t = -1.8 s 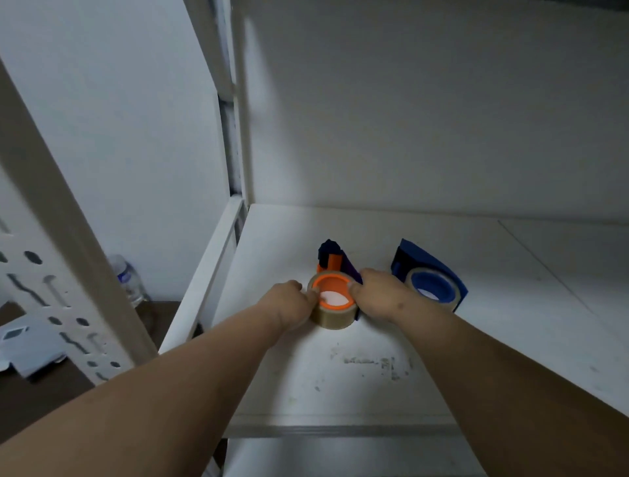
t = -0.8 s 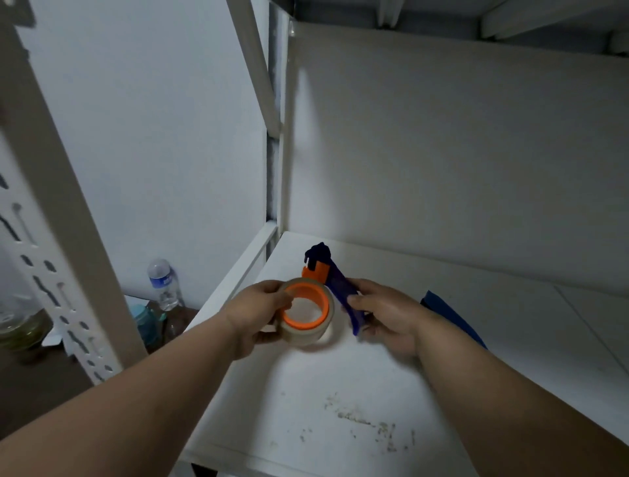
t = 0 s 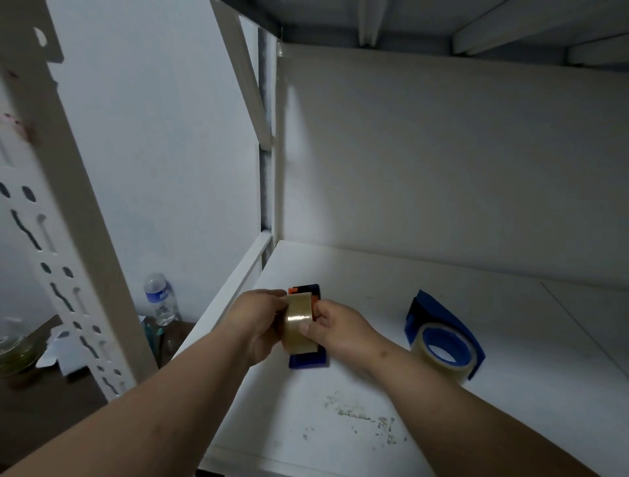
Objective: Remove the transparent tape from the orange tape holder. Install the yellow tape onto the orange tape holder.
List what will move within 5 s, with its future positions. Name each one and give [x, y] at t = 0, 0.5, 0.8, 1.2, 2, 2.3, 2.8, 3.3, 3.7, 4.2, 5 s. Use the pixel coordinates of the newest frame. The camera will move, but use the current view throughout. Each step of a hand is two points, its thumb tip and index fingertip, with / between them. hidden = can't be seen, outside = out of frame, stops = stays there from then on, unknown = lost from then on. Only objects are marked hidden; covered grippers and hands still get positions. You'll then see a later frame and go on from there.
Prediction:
orange and navy tape dispenser: [309, 325] [282, 309] [310, 308] [298, 293] [306, 283] [372, 282] [533, 386] outside outside outside outside
brownish transparent tape roll: [299, 323] [358, 298] [358, 318] [361, 340] [368, 305] [376, 307] stops
left hand: [284, 305]/[290, 298] [274, 298]/[273, 275] [307, 319]/[317, 299] [288, 307]/[309, 292] [290, 297]/[289, 268] [346, 279]/[338, 253] [510, 372]/[516, 359] outside outside outside outside
right hand: [299, 321]/[300, 315] [359, 297]/[363, 291] [361, 326]/[361, 297] [374, 365]/[368, 336] [361, 334]/[359, 305] [374, 328]/[372, 309] [550, 419]/[554, 397] outside outside outside outside

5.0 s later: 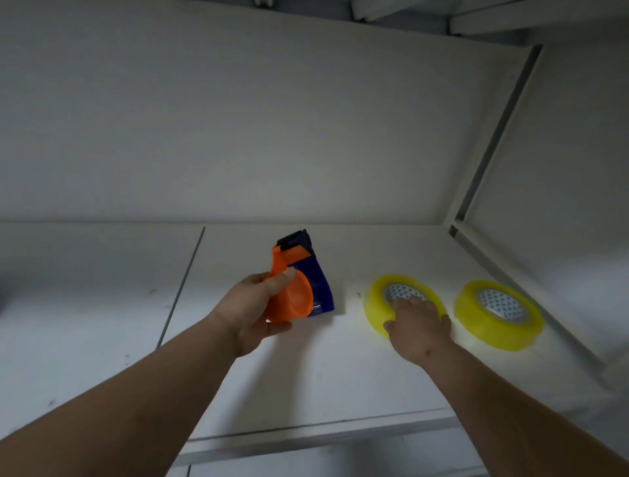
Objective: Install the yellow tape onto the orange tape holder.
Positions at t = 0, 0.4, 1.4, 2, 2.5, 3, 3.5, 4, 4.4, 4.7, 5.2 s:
orange and navy tape dispenser: [298, 279] [277, 278] [106, 260] outside outside outside outside outside outside outside outside
yellow tape roll: [403, 304] [333, 270] [119, 291] [9, 313] outside outside outside outside outside outside outside
left hand: [292, 274]/[285, 277] [255, 287]/[257, 281] [73, 249]/[143, 264] [0, 311]/[30, 293] outside outside outside outside outside outside outside
right hand: [386, 318]/[394, 300] [337, 274]/[336, 268] [112, 306]/[120, 291] outside/[3, 309] outside outside outside outside outside outside outside

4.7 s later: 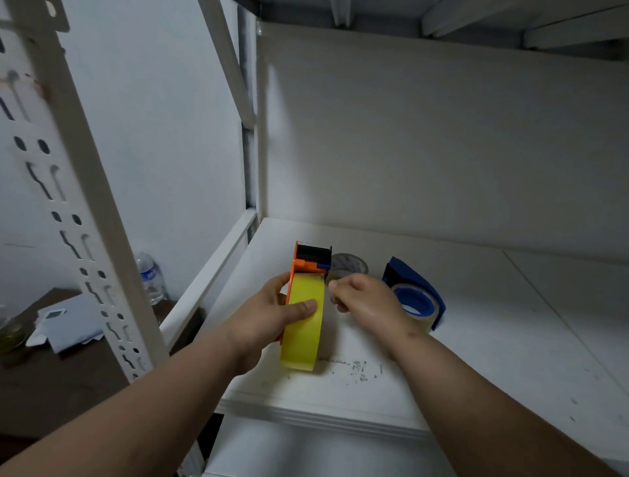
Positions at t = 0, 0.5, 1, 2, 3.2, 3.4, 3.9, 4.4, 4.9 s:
orange and navy tape dispenser: [309, 275] [304, 271] [306, 271] [302, 266] [290, 264] [290, 264] [290, 265] [292, 264] [297, 265]
left hand: [317, 301]/[305, 275] [312, 301]/[309, 272] [315, 308]/[317, 286] [320, 296]/[312, 273] [307, 307]/[307, 278] [306, 300]/[308, 276] [301, 298]/[307, 268] [305, 299]/[308, 272] [308, 296]/[311, 271]
right hand: [331, 278]/[330, 291] [316, 271]/[315, 279] [320, 278]/[314, 273] [314, 265]/[316, 273] [310, 249]/[315, 260] [309, 246]/[314, 256] [313, 251]/[318, 260] [304, 259]/[308, 272] [316, 248]/[323, 261]

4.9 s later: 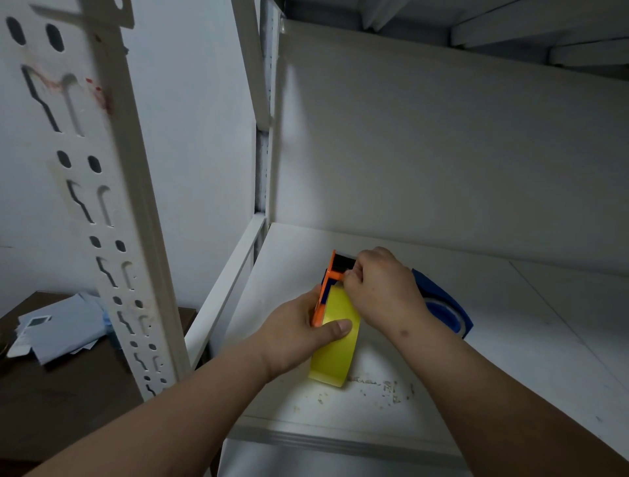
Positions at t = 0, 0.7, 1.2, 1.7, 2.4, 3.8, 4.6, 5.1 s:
orange and navy tape dispenser: [332, 283] [333, 281] [333, 280] [340, 282] [339, 283] [357, 314] stops
yellow tape roll: [335, 336] [334, 334] [332, 334] [330, 332] [328, 333] [325, 347] stops
left hand: [348, 319]/[346, 289] [347, 312]/[345, 279] [343, 307]/[342, 280] [338, 299]/[332, 274] [352, 309]/[339, 290] [351, 330]/[338, 312] [367, 306]/[336, 306] [367, 314]/[332, 305]
right hand: [351, 266]/[359, 279] [354, 267]/[360, 276] [351, 266]/[353, 264] [346, 255]/[359, 263] [352, 266]/[350, 264] [378, 289]/[373, 297] [385, 296]/[376, 293] [389, 298]/[383, 298]

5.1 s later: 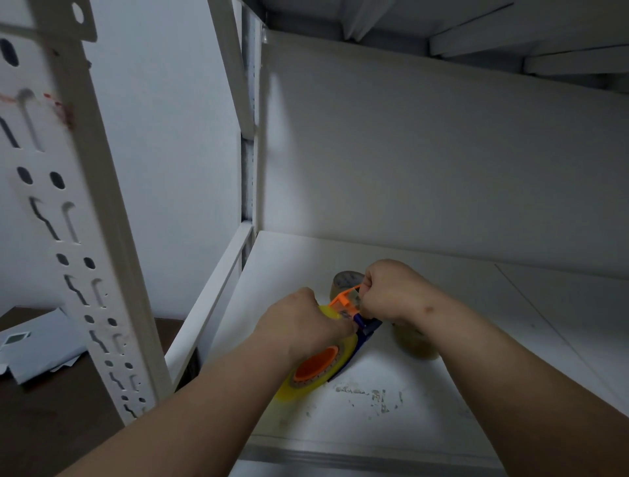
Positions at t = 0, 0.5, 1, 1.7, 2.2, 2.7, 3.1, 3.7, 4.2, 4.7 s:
yellow tape roll: [313, 355] [314, 356] [308, 358] [313, 360] [313, 367] [322, 381] [324, 374] [325, 366] [322, 368] [316, 369]
left hand: [353, 322]/[318, 313] [361, 335]/[320, 317] [340, 311]/[307, 316] [338, 342]/[332, 329] [350, 323]/[320, 333] [352, 356]/[337, 347] [354, 330]/[335, 336] [348, 336]/[333, 329] [340, 335]/[326, 329] [332, 342]/[323, 330]
right hand: [375, 305]/[368, 305] [366, 304]/[365, 308] [350, 304]/[354, 304] [374, 301]/[367, 311] [364, 280]/[365, 281] [366, 285]/[365, 283] [385, 262]/[379, 256] [387, 259]/[381, 255] [402, 238]/[398, 239] [388, 226]/[383, 230]

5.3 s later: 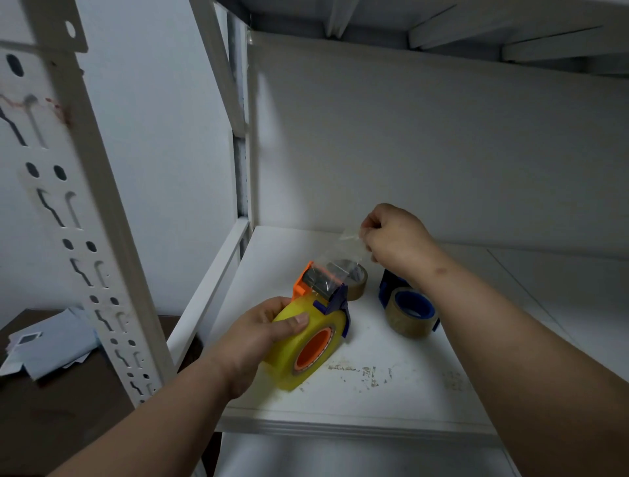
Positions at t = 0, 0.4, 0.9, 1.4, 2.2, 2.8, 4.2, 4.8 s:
orange and navy tape dispenser: [321, 300] [313, 302] [303, 308] [290, 316] [299, 302] [301, 291] [299, 290] [290, 287]
yellow tape roll: [305, 342] [300, 346] [293, 345] [288, 352] [293, 342] [294, 334] [296, 332] [285, 318]
left hand: [309, 318]/[309, 307] [297, 329]/[303, 313] [293, 340]/[296, 316] [278, 350]/[287, 316] [289, 326]/[293, 308] [289, 310]/[293, 299] [279, 286]/[285, 296] [270, 299]/[263, 285]
right hand: [368, 224]/[364, 229] [348, 264]/[344, 267] [321, 293]/[318, 294] [314, 283]/[303, 287] [330, 325]/[288, 280] [322, 327]/[309, 286] [307, 316]/[313, 289] [300, 304]/[316, 296]

